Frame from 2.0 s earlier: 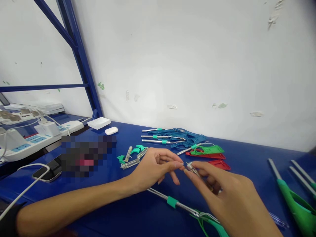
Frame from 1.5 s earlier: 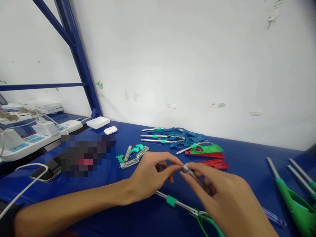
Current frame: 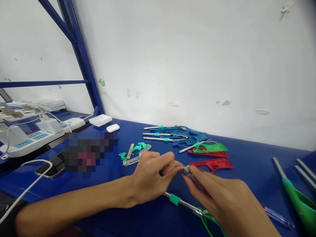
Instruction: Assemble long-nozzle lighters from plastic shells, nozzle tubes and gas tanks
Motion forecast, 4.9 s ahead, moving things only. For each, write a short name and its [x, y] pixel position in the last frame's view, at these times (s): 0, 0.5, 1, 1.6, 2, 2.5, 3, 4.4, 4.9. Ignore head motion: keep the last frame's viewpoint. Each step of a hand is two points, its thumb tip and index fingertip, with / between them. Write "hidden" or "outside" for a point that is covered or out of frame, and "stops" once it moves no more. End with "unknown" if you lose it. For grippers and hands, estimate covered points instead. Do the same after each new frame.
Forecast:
clear plastic gas tank: [197, 183] [197, 184] [195, 184] [185, 179] [195, 183] [201, 181] [202, 182] hidden hidden
open green lighter shell with nozzle tube: [206, 217] [206, 217] [206, 217] [206, 217] [206, 217] [206, 217] [206, 217] [227, 228] [228, 228]
left hand: [182, 165]/[161, 177] [180, 164]/[162, 178] [170, 165]/[161, 179] [167, 169]/[166, 184] [171, 163]/[171, 177] [181, 165]/[186, 163] [182, 166]/[186, 167] [206, 211]/[220, 209] [209, 212]/[223, 217]
right hand: [189, 184]/[188, 176] [191, 191]/[190, 177] [189, 188]/[184, 179] [188, 181]/[182, 181] [200, 181]/[186, 177] [200, 176]/[189, 174] [195, 171]/[190, 168] unknown

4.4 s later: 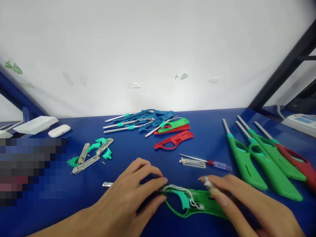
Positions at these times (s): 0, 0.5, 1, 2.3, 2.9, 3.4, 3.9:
clear plastic gas tank: hidden hidden [200, 214] hidden [196, 215] [199, 213] [224, 196]
left hand: [164, 191]/[175, 183] [166, 191]/[178, 190] [165, 191]/[178, 193] [162, 192]/[177, 196] stops

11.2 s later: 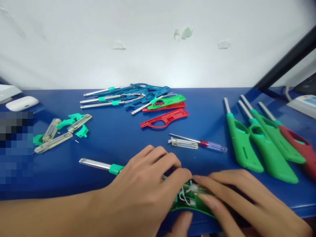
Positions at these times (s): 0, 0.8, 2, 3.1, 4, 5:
open green lighter shell with nozzle tube: [177, 197] [175, 190] [174, 187] stops
left hand: [187, 198]/[191, 182] [184, 197]/[187, 196] [191, 204]/[191, 192] [185, 197]/[183, 190] [186, 196]/[186, 191] [186, 196]/[187, 197]

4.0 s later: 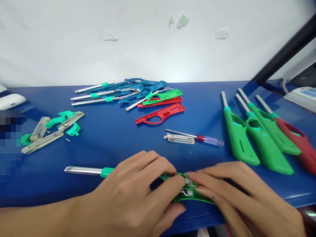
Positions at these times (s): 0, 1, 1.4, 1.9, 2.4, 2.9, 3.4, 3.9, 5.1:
clear plastic gas tank: [196, 185] [194, 185] [194, 185] [204, 184] [203, 184] [202, 181] [200, 180] [198, 180] [195, 180]
left hand: [181, 193]/[181, 187] [180, 192]/[183, 192] [179, 198]/[183, 203] [178, 191]/[182, 193] [189, 196]/[187, 190] [183, 192]/[187, 188] [182, 189]/[185, 183] [182, 191]/[185, 183] [180, 186]/[184, 192]
right hand: [210, 187]/[194, 182] [203, 213]/[192, 185] [211, 189]/[193, 183] [230, 180]/[209, 167] [217, 178]/[207, 171] [216, 175]/[204, 168] [202, 177]/[197, 173] [203, 178]/[198, 178] [210, 185]/[189, 177]

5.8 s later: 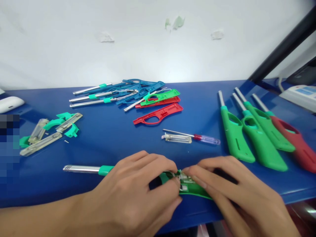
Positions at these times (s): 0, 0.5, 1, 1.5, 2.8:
left hand: [178, 188]/[181, 190] [176, 182]/[188, 165] [177, 190]/[193, 168] [140, 170]/[158, 160] [141, 169]/[154, 175]
right hand: [205, 180]/[187, 175] [206, 181]/[188, 175] [208, 180]/[190, 175] [205, 182]/[190, 170] [182, 201]/[169, 190]

